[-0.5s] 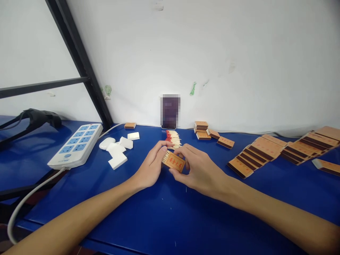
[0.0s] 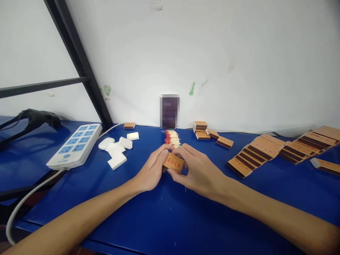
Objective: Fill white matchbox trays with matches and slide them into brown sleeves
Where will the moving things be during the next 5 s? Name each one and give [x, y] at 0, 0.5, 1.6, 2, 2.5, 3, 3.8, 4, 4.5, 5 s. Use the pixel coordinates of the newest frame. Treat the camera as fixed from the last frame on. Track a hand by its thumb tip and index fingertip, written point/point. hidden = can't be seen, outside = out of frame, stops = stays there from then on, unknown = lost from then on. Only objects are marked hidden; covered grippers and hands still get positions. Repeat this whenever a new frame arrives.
brown matchbox sleeve: [174, 163] [175, 163] [239, 166] [237, 168] stops
white matchbox tray: [125, 143] [125, 143] [125, 143] [137, 146] [156, 152] [175, 181] stops
brown matchbox sleeve: [212, 133] [212, 133] [212, 133] [212, 133] [204, 142] [197, 150] [206, 150] stops
left hand: [170, 150]/[177, 152] [177, 164]/[182, 151] [168, 163]/[170, 162] [131, 146]/[134, 136] [159, 154]/[165, 140] [180, 174]/[185, 176] [164, 157]/[170, 149] [164, 157]/[169, 151] [163, 157]/[172, 150] [164, 159]/[173, 154]
right hand: [173, 168]/[170, 157] [177, 169]/[171, 159] [240, 172]/[243, 170] [218, 147]/[216, 139] [212, 136]/[208, 135] [206, 155]/[199, 154] [176, 154]/[174, 152] [177, 154]/[175, 152] [179, 153]/[176, 152] [178, 154]/[172, 153]

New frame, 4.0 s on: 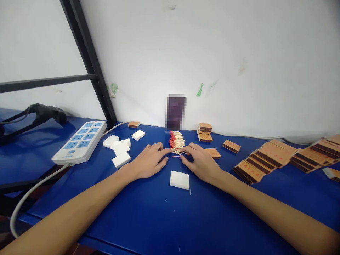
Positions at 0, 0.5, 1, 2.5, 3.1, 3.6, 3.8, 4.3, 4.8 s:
left hand: [168, 158]/[173, 152] [168, 158]/[176, 151] [168, 160]/[177, 155] [171, 161]/[177, 161] [167, 159]/[171, 157] [168, 160]/[175, 155] [168, 160]/[175, 156] [167, 158]/[172, 152] [168, 159]/[173, 154]
right hand: [182, 156]/[179, 153] [184, 154]/[181, 153] [182, 156]/[177, 154] [182, 161]/[184, 163] [181, 159]/[183, 162] [182, 159]/[179, 157] [182, 159]/[178, 157] [181, 159]/[179, 157] [182, 158]/[177, 154]

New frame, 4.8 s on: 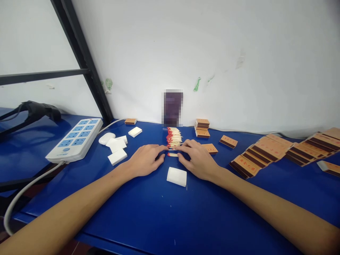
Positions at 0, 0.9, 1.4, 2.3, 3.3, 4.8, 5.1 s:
right hand: [179, 154]/[174, 150] [180, 153]/[174, 149] [179, 154]/[172, 151] [179, 154]/[176, 151] [183, 144]/[178, 144] [179, 147]/[178, 149] [179, 148]/[178, 150]

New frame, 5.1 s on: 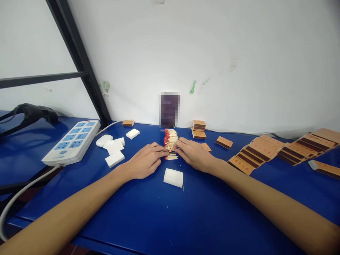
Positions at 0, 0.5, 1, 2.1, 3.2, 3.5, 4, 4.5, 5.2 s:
left hand: [160, 159]/[171, 156] [162, 157]/[170, 157] [168, 160]/[167, 160] [169, 160]/[164, 162] [167, 160]/[169, 159] [167, 161]/[170, 158] [168, 160]/[172, 158] [168, 159]/[169, 159] [168, 159]/[169, 160]
right hand: [176, 149]/[175, 152] [173, 150]/[174, 153] [177, 152]/[171, 153] [175, 155]/[173, 156] [179, 156]/[175, 157] [178, 158]/[174, 158] [175, 160]/[171, 160] [178, 157]/[172, 157] [172, 161]/[169, 159]

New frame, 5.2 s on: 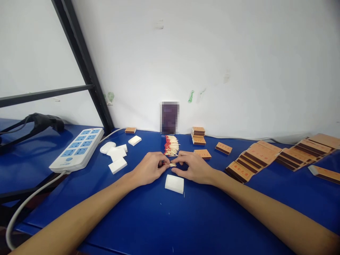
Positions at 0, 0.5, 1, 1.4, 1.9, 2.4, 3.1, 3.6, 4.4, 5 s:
small bunch of red-tipped matches: [172, 165] [169, 164] [171, 163] [170, 162] [171, 163] [173, 171] [174, 185] [176, 185] stops
left hand: [169, 165]/[171, 167] [170, 166]/[167, 164] [167, 165]/[167, 164] [169, 164]/[167, 163] [162, 165]/[166, 163] [171, 173]/[166, 174] [170, 192]/[166, 187] [171, 191]/[170, 185] [172, 189]/[172, 180] [165, 160]/[168, 151]
right hand: [173, 168]/[171, 165] [174, 165]/[174, 167] [174, 165]/[177, 167] [174, 164]/[175, 164] [173, 164]/[175, 165] [179, 171]/[184, 176] [180, 187]/[187, 196] [185, 184]/[191, 192] [180, 162]/[183, 171] [178, 155]/[178, 159]

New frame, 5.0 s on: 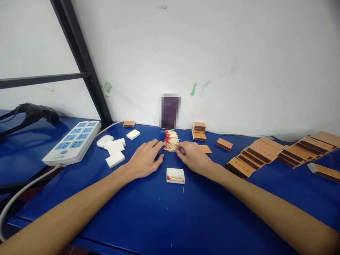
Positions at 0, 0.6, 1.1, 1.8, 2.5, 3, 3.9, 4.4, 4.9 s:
few loose red-tipped matches: hidden [174, 151] [173, 154] [173, 156] stops
left hand: [164, 155]/[168, 146] [165, 158]/[172, 152] [165, 159]/[171, 153] [166, 159]/[171, 155] [168, 160]/[167, 158] [166, 158]/[169, 154] [164, 155]/[167, 154] [163, 157]/[172, 155] [162, 157]/[171, 153]
right hand: [178, 151]/[177, 154] [178, 147]/[173, 147] [178, 146]/[176, 148] [178, 148]/[177, 151] [177, 150]/[177, 152] [177, 153]/[177, 156] [181, 154]/[178, 155] [182, 155]/[177, 157] [181, 156]/[175, 155]

